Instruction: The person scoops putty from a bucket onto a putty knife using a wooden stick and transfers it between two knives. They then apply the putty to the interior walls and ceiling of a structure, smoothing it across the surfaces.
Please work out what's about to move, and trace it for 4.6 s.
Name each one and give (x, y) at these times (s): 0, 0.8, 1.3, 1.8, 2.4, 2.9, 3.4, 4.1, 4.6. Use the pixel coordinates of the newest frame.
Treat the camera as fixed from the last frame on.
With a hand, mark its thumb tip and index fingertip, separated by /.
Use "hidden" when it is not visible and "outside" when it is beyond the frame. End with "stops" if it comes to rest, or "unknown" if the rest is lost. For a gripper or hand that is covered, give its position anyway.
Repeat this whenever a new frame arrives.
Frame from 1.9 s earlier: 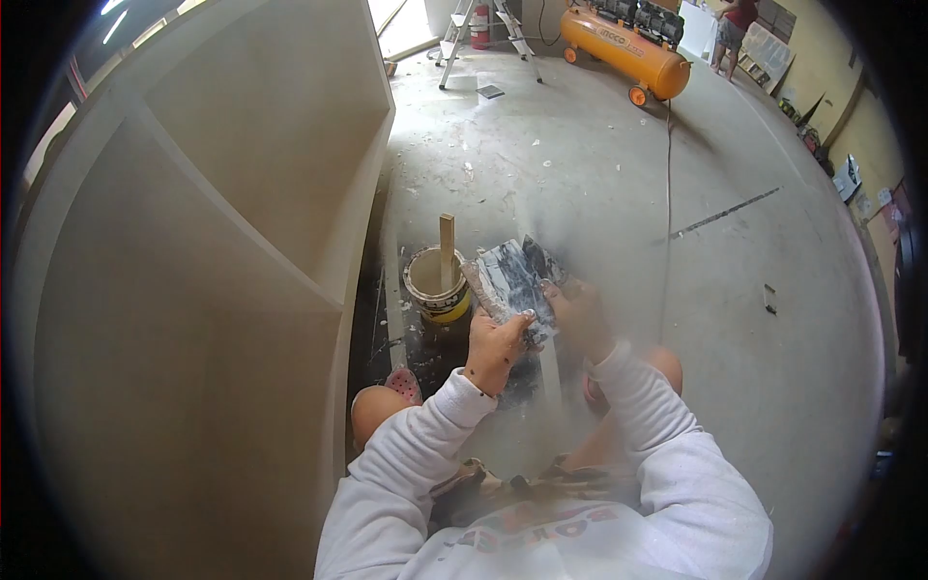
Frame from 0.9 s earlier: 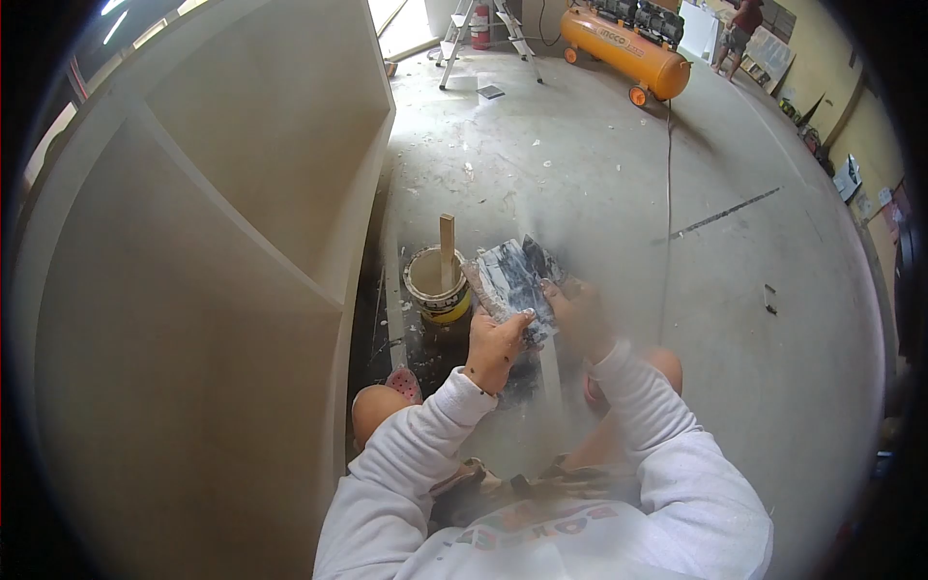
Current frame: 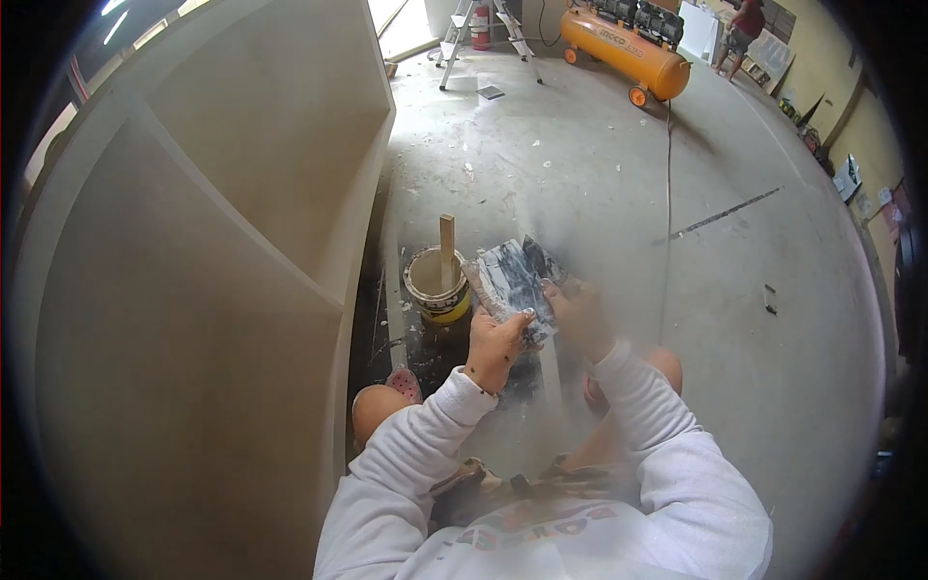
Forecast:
wide putty knife with handle: (506, 281) (505, 282) (462, 271) (376, 307) (316, 388) (342, 392) (348, 395) (359, 388) (351, 367)
dark metal scraper blade: (544, 262) (543, 263) (529, 311) (505, 358) (480, 408) (498, 405) (594, 296) (515, 231) (473, 223)
wooden stick: (447, 249) (447, 249) (447, 249) (447, 249) (447, 249) (447, 249) (447, 249) (447, 249) (451, 188)
yellow putty bucket: (438, 284) (438, 284) (438, 284) (438, 284) (438, 284) (438, 284) (438, 284) (438, 284) (457, 205)
left hand: (530, 312)/(525, 298) (529, 312)/(524, 297) (475, 292)/(472, 281) (385, 329)/(383, 306) (323, 398)/(319, 390) (349, 403)/(345, 394) (356, 405)/(353, 395) (367, 427)/(352, 411) (355, 376)/(347, 368)
right hand: (547, 284)/(543, 285) (547, 285)/(542, 285) (547, 295)/(549, 317) (516, 346)/(526, 327) (487, 372)/(483, 373) (488, 367)/(482, 368) (617, 295)/(593, 283) (501, 200)/(505, 207) (453, 203)/(465, 196)

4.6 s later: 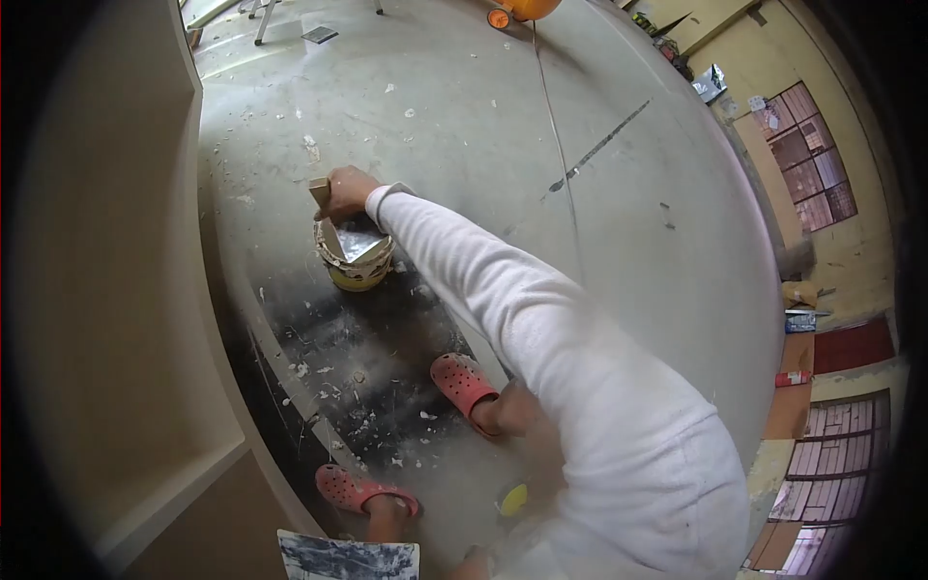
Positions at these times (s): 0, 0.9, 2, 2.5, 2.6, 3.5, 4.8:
wide putty knife with handle: (348, 560) (368, 562) (400, 359) (420, 332) (419, 338) (410, 351) outside
dark metal scraper blade: (358, 239) (510, 337) (591, 280) (671, 308) (663, 314) (496, 296) (519, 443)
wooden stick: (328, 217) (458, 353) (508, 333) (569, 395) (563, 396) (447, 275) (414, 242)
yellow putty bucket: (355, 255) (441, 371) (406, 283) stops
left hand: (366, 569)/(344, 561) (391, 575)/(367, 566) (410, 375)/(395, 362) (430, 357)/(415, 346) (427, 357)/(412, 349) (421, 379)/(407, 365) outside
right hand: (322, 218)/(335, 198) (442, 335)/(434, 315) (516, 228)/(519, 212) (600, 243)/(582, 217) (593, 251)/(580, 226) (454, 240)/(477, 232) (553, 430)/(536, 433)

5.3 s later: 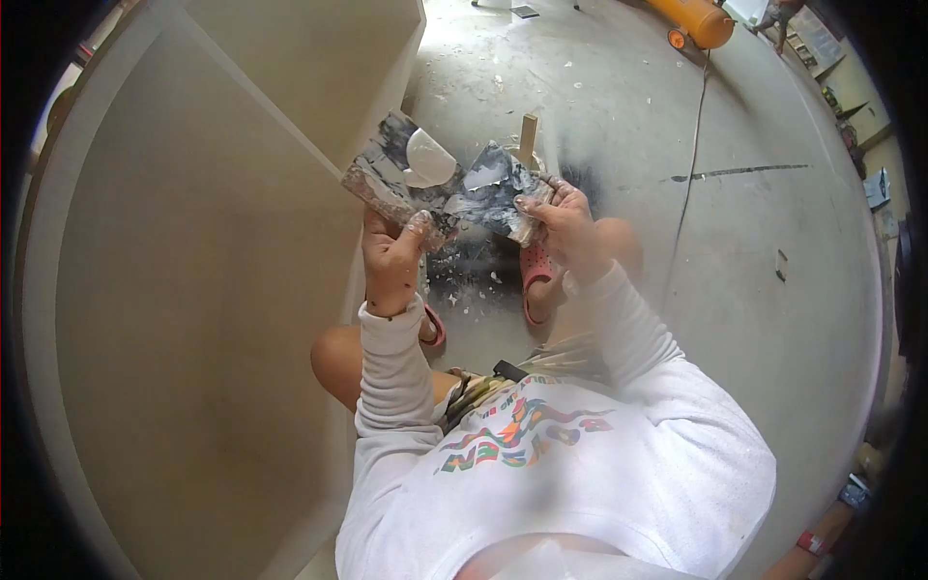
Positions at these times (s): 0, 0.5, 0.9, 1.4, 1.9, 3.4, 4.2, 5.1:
wide putty knife with handle: (405, 173) (428, 199) (353, 230) (192, 300) (267, 339) (378, 175) (291, 236) (255, 277)
dark metal scraper blade: (497, 191) (470, 194) (414, 210) (328, 209) (336, 301) (572, 196) (339, 191) (285, 199)
left hand: (421, 218)/(402, 183) (433, 252)/(419, 212) (365, 269)/(342, 228) (217, 357)/(179, 313) (300, 376)/(261, 357) (353, 177)/(371, 166) (276, 253)/(277, 239) (248, 289)/(250, 279)
right hand: (523, 197)/(524, 173) (490, 180)/(487, 162) (467, 235)/(422, 224) (355, 231)/(334, 209) (380, 303)/(317, 298) (574, 205)/(579, 202) (359, 195)/(341, 191) (293, 198)/(288, 192)

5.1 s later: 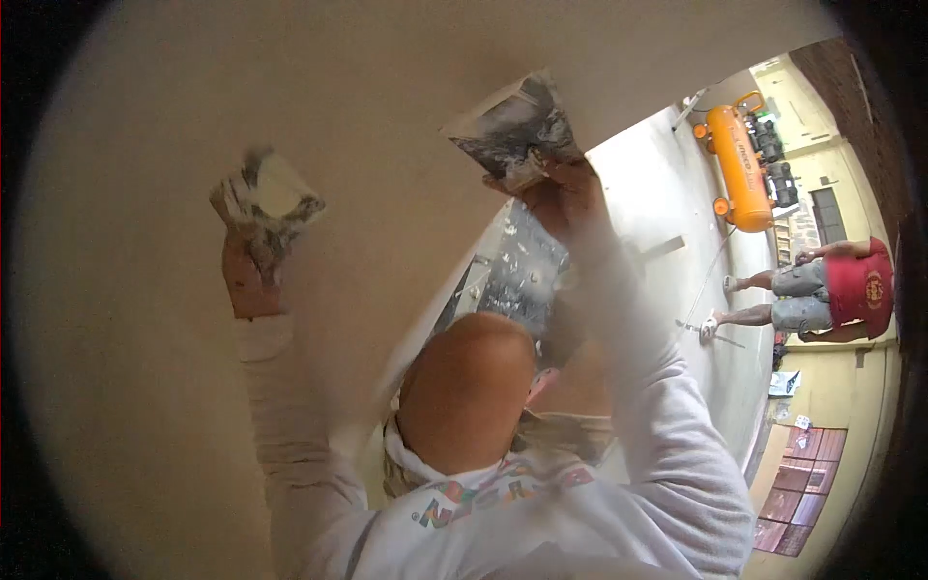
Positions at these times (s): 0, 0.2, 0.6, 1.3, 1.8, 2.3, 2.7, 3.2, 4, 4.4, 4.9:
wide putty knife with handle: (270, 200) (282, 214) (288, 241) (284, 242) (300, 229) (317, 220) hidden hidden hidden hidden hidden
dark metal scraper blade: (513, 133) (521, 5) hidden hidden hidden hidden hidden hidden hidden hidden hidden
left hand: (246, 220)/(251, 196) (276, 219)/(284, 195) (280, 265)/(286, 245) (278, 262)/(286, 246) (296, 244)/(301, 231) (319, 233)/(322, 220) unknown
right hand: (544, 152)/(527, 127) (536, 47)/(525, 8) unknown

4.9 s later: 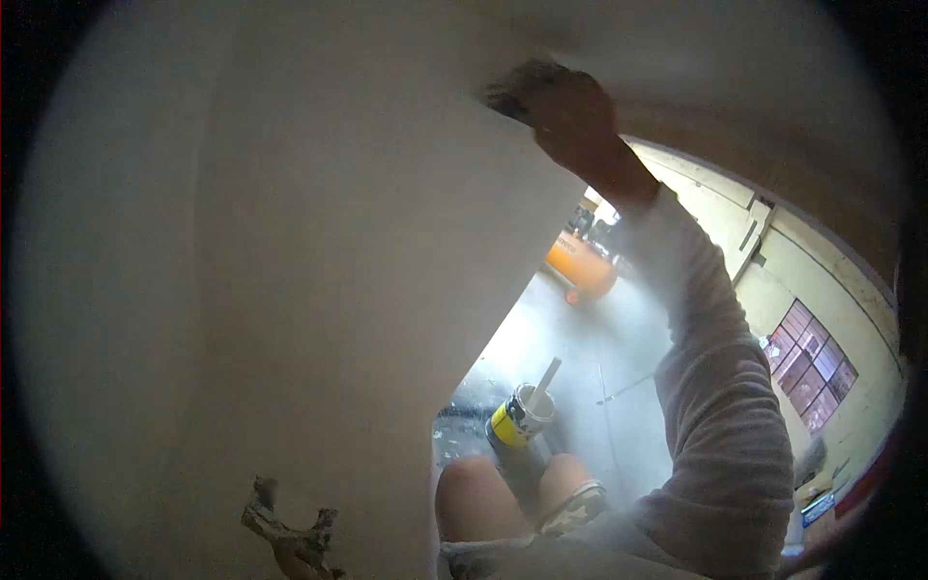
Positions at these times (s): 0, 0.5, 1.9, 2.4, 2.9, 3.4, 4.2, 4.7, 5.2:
wide putty knife with handle: hidden hidden hidden (318, 516) (274, 515) (279, 515) (284, 509) stops
dark metal scraper blade: (518, 90) (502, 79) (397, 436) (354, 505) (487, 231) (566, 94) (543, 122) (490, 178) (606, 142)
right hand: (529, 104)/(529, 99) (499, 110)/(500, 81) (416, 436)/(406, 440) (379, 506)/(364, 511) (490, 267)/(475, 244) (569, 107)/(573, 73) (547, 146)/(550, 118) (495, 194)/(497, 170) (602, 160)/(606, 131)

